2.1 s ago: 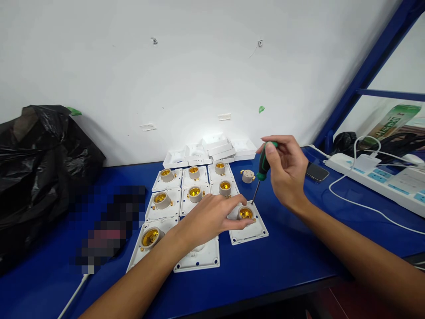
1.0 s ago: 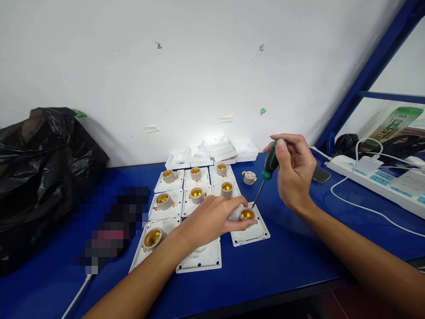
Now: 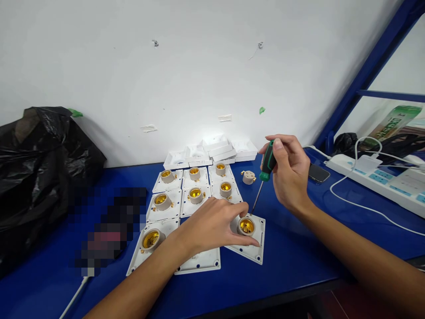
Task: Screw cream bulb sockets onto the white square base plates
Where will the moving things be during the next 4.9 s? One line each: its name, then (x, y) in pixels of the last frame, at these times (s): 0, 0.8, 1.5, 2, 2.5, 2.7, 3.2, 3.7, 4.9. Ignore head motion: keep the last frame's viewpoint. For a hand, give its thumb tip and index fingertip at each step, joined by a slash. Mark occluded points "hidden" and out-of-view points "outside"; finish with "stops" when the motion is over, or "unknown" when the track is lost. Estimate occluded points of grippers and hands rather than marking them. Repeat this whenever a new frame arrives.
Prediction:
green and black screwdriver: (266, 170) (259, 177) (252, 181) (253, 185) (257, 183) (263, 175) (268, 165) (270, 162) (271, 159)
left hand: (262, 248)/(242, 224) (259, 238)/(233, 226) (258, 237)/(233, 225) (258, 237)/(232, 224) (257, 241)/(234, 222) (255, 238)/(241, 216) (254, 208)/(249, 210) (250, 201)/(246, 200) (246, 192)/(240, 195)
right hand: (274, 142)/(267, 140) (263, 149)/(257, 148) (253, 160)/(248, 156) (252, 167)/(248, 159) (259, 162)/(255, 155) (269, 151)/(263, 147) (280, 138)/(274, 138) (286, 134)/(280, 136) (292, 133)/(287, 134)

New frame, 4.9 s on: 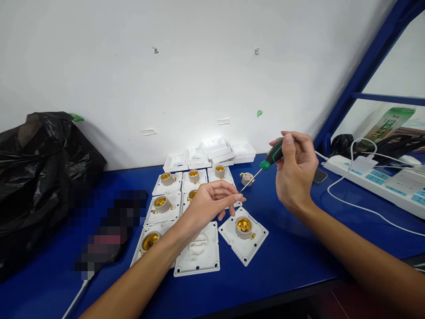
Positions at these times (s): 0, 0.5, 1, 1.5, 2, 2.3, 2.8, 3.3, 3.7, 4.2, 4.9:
green and black screwdriver: (268, 161) (268, 158) (270, 166) (259, 184) (253, 190) (253, 190) (256, 189) (255, 190) (250, 193) (246, 194) (244, 194)
left hand: (245, 194)/(239, 196) (240, 188)/(232, 186) (253, 248)/(247, 213) (258, 244)/(234, 224) (256, 243)/(233, 225) (256, 244)/(233, 224) (255, 243)/(233, 225) (256, 243)/(233, 224) (260, 246)/(234, 224) stops
right hand: (288, 136)/(283, 137) (288, 136)/(287, 138) (288, 137)/(283, 137) (261, 160)/(260, 155) (248, 174)/(248, 165) (249, 175)/(251, 165) (252, 173)/(254, 163) (250, 174)/(252, 164) (240, 187)/(240, 172) (236, 193)/(236, 173) (237, 194)/(233, 174)

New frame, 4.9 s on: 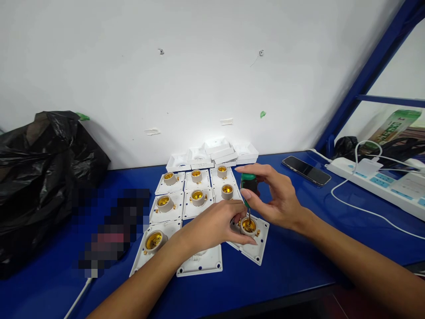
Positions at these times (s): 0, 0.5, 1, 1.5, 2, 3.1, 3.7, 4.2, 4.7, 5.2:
green and black screwdriver: (248, 194) (251, 191) (257, 194) (257, 192) (254, 194) (256, 195) (256, 193) (258, 196) (256, 196) (250, 193)
right hand: (241, 194)/(237, 174) (240, 191)/(242, 170) (243, 191)/(243, 177) (251, 183)/(249, 176) (254, 186)/(248, 176) (250, 186)/(248, 173) (244, 192)/(255, 172) (245, 192)/(252, 179) (244, 193)/(252, 175) (241, 194)/(247, 174)

